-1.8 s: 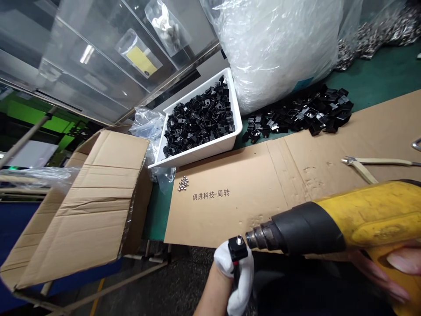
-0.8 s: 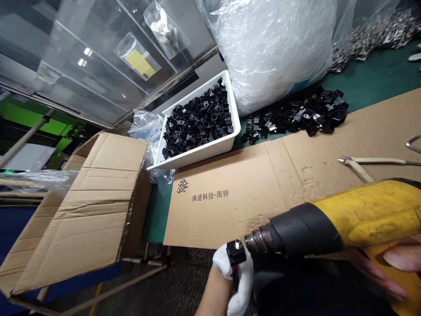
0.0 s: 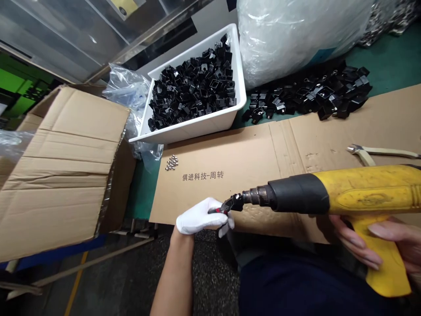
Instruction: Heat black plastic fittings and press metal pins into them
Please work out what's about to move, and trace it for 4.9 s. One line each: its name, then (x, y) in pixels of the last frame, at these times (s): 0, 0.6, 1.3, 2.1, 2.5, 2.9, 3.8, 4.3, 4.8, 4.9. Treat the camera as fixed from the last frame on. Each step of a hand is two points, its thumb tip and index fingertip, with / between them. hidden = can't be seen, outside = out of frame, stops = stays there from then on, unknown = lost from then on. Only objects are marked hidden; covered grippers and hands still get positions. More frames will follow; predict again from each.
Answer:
yellow heat gun: (342, 195) (340, 190) (339, 187) (340, 187) (339, 186) (339, 187) (340, 186) (352, 182) stops
red and black handled pliers: (222, 209) (221, 205) (222, 205) (225, 206) (225, 205) (225, 206) (226, 206) (234, 199) (236, 193) (237, 192)
black plastic fitting with metal pin: (237, 202) (237, 198) (238, 197) (241, 196) (241, 196) (242, 197) (242, 195) (244, 181) (240, 177) (243, 176)
left hand: (227, 221)/(233, 229) (226, 216)/(231, 226) (227, 216)/(232, 225) (232, 218)/(236, 225) (233, 217)/(238, 224) (234, 217)/(238, 224) (234, 217)/(238, 223) (243, 198)/(240, 208) (239, 192)/(238, 197) (239, 192)/(239, 196)
right hand: (371, 229)/(338, 223) (369, 221)/(335, 217) (366, 219)/(333, 215) (370, 218)/(335, 216) (372, 219)/(336, 216) (370, 219)/(335, 217) (368, 216)/(334, 214) (380, 217)/(342, 212) stops

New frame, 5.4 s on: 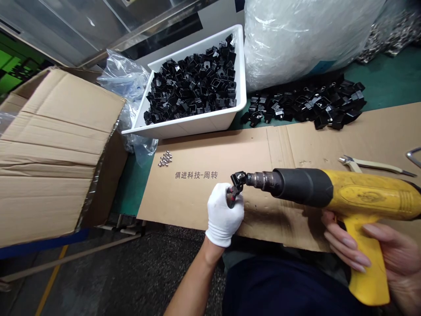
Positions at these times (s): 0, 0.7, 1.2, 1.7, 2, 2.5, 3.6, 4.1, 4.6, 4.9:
left hand: (234, 194)/(234, 199) (234, 195)/(234, 198) (235, 194)/(236, 194) (236, 193)/(236, 191) (236, 192)/(236, 192) (238, 191)/(236, 192) (239, 193)/(237, 203) (239, 195)/(240, 202) (239, 196)/(242, 199) (239, 198)/(243, 198)

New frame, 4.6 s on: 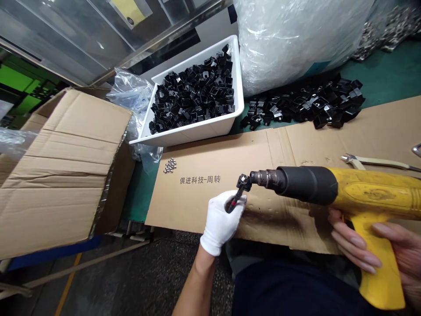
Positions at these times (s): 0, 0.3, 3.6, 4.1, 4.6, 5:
red and black handled pliers: (235, 200) (235, 200) (232, 206) (235, 213) (249, 216) (256, 223)
black plastic fitting with metal pin: (245, 183) (245, 182) (238, 189) (245, 198) (265, 201) (273, 209)
metal hex key: (417, 152) (417, 152) (417, 152) (378, 169) (338, 187) (298, 205)
left hand: (242, 199)/(245, 202) (242, 200)/(246, 200) (235, 207)/(244, 214) (241, 215)/(245, 222) (261, 217)/(256, 222) (267, 225)/(261, 228)

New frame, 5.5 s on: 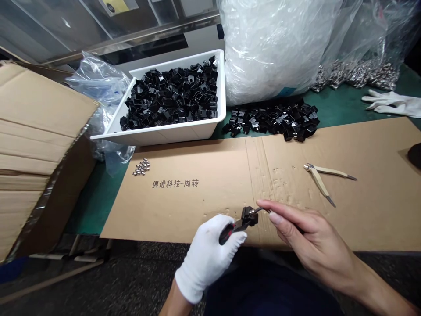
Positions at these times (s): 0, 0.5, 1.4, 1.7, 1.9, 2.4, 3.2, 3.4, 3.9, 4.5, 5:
red and black handled pliers: (232, 230) (234, 239) (234, 250) (236, 247) (237, 246) (237, 244) (237, 242) (237, 242) (240, 244) stops
black plastic fitting with metal pin: (249, 216) (250, 222) (242, 231) (241, 229) (242, 229) (240, 228) (239, 227) (239, 227) (245, 229) (249, 231) (250, 232)
metal hex key: (264, 210) (264, 213) (245, 225) (243, 225) (243, 225) (241, 227) (239, 230) (240, 231) (247, 230) (252, 228) (252, 228)
left hand: (242, 232)/(235, 235) (244, 239)/(239, 246) (238, 246)/(243, 265) (238, 245)/(245, 268) (238, 244)/(246, 266) (238, 242)/(249, 265) unknown
right hand: (273, 221)/(256, 206) (271, 223)/(254, 209) (248, 231)/(238, 219) (246, 231)/(238, 218) (246, 231)/(239, 218) (245, 236)/(238, 219) (244, 243)/(237, 222) (245, 244)/(238, 223) (250, 240)/(244, 222) (255, 237)/(248, 224) (256, 233)/(246, 224)

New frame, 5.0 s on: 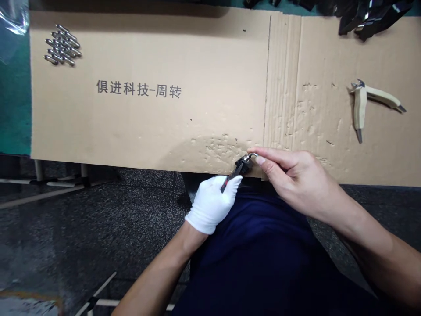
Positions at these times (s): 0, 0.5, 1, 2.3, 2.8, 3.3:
metal hex key: (256, 156) (256, 155) (256, 154) (248, 151) stops
right hand: (261, 162)/(247, 152) (261, 160)/(249, 162) (257, 159)/(264, 172) (252, 155)/(268, 162) (255, 154)/(268, 166) (253, 154)/(263, 167)

